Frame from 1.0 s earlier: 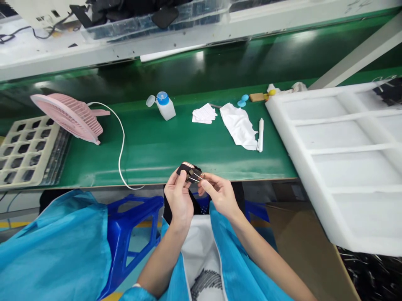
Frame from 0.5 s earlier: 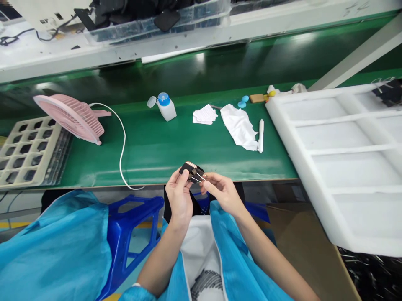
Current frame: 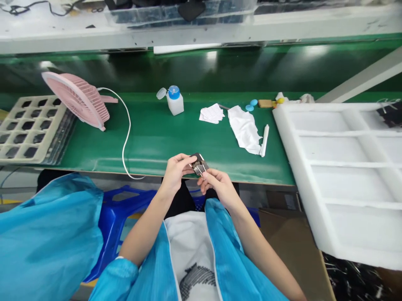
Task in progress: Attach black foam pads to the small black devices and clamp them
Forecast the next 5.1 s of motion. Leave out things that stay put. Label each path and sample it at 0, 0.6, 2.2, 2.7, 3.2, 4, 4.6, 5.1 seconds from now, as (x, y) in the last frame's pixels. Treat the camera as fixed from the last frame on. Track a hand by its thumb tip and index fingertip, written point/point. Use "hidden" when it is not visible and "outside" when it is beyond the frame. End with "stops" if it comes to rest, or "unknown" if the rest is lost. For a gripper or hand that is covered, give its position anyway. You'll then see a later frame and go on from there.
small black device with copper rim: (197, 160) (197, 159) (200, 155) (201, 161) (198, 166) (182, 172) (184, 176) (184, 177)
black binder clip: (200, 168) (200, 168) (195, 161) (198, 166) (187, 168) (171, 171) (172, 174) (172, 175)
black binder clip: hidden hidden hidden hidden (260, 189) (195, 175) (191, 177) (191, 177)
left hand: (198, 157)/(191, 162) (199, 158)/(194, 158) (203, 153)/(201, 149) (207, 157)/(204, 152) (204, 163)/(202, 159) (185, 171)/(187, 167) (183, 176)/(188, 171) (183, 176)/(188, 171)

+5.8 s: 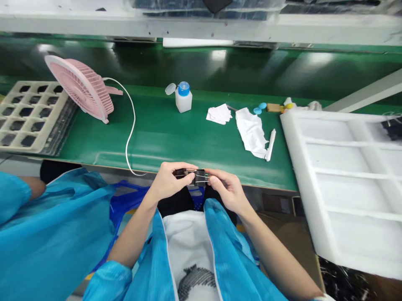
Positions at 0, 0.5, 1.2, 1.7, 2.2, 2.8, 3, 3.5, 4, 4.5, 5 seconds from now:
small black device with copper rim: (193, 175) (200, 178) outside outside outside hidden hidden hidden hidden hidden hidden
black binder clip: (180, 173) (188, 179) hidden hidden hidden hidden hidden hidden hidden hidden hidden
black binder clip: (200, 176) (213, 180) hidden hidden hidden hidden hidden hidden hidden hidden hidden
left hand: (193, 174)/(198, 170) (201, 188)/(208, 166) (189, 152)/(183, 141) (190, 153)/(184, 145) (190, 153)/(184, 144) (189, 156)/(188, 150) (186, 160)/(187, 151) (177, 155)/(177, 154) (181, 158)/(176, 150) (176, 153)/(174, 147) (178, 152)/(175, 147)
right hand: (209, 176)/(200, 171) (207, 184)/(202, 171) outside (397, 123)/outside outside (245, 157)/(249, 164) (246, 152)/(247, 160) (246, 158)/(246, 165) (245, 159)/(247, 165) (246, 155)/(245, 163) (251, 153)/(250, 161)

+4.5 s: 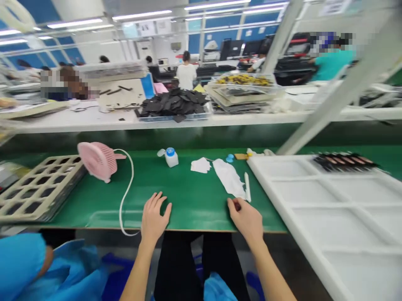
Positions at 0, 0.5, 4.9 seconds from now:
right hand: (230, 201)/(233, 208) (234, 198)/(236, 206) (248, 270)/(241, 267)

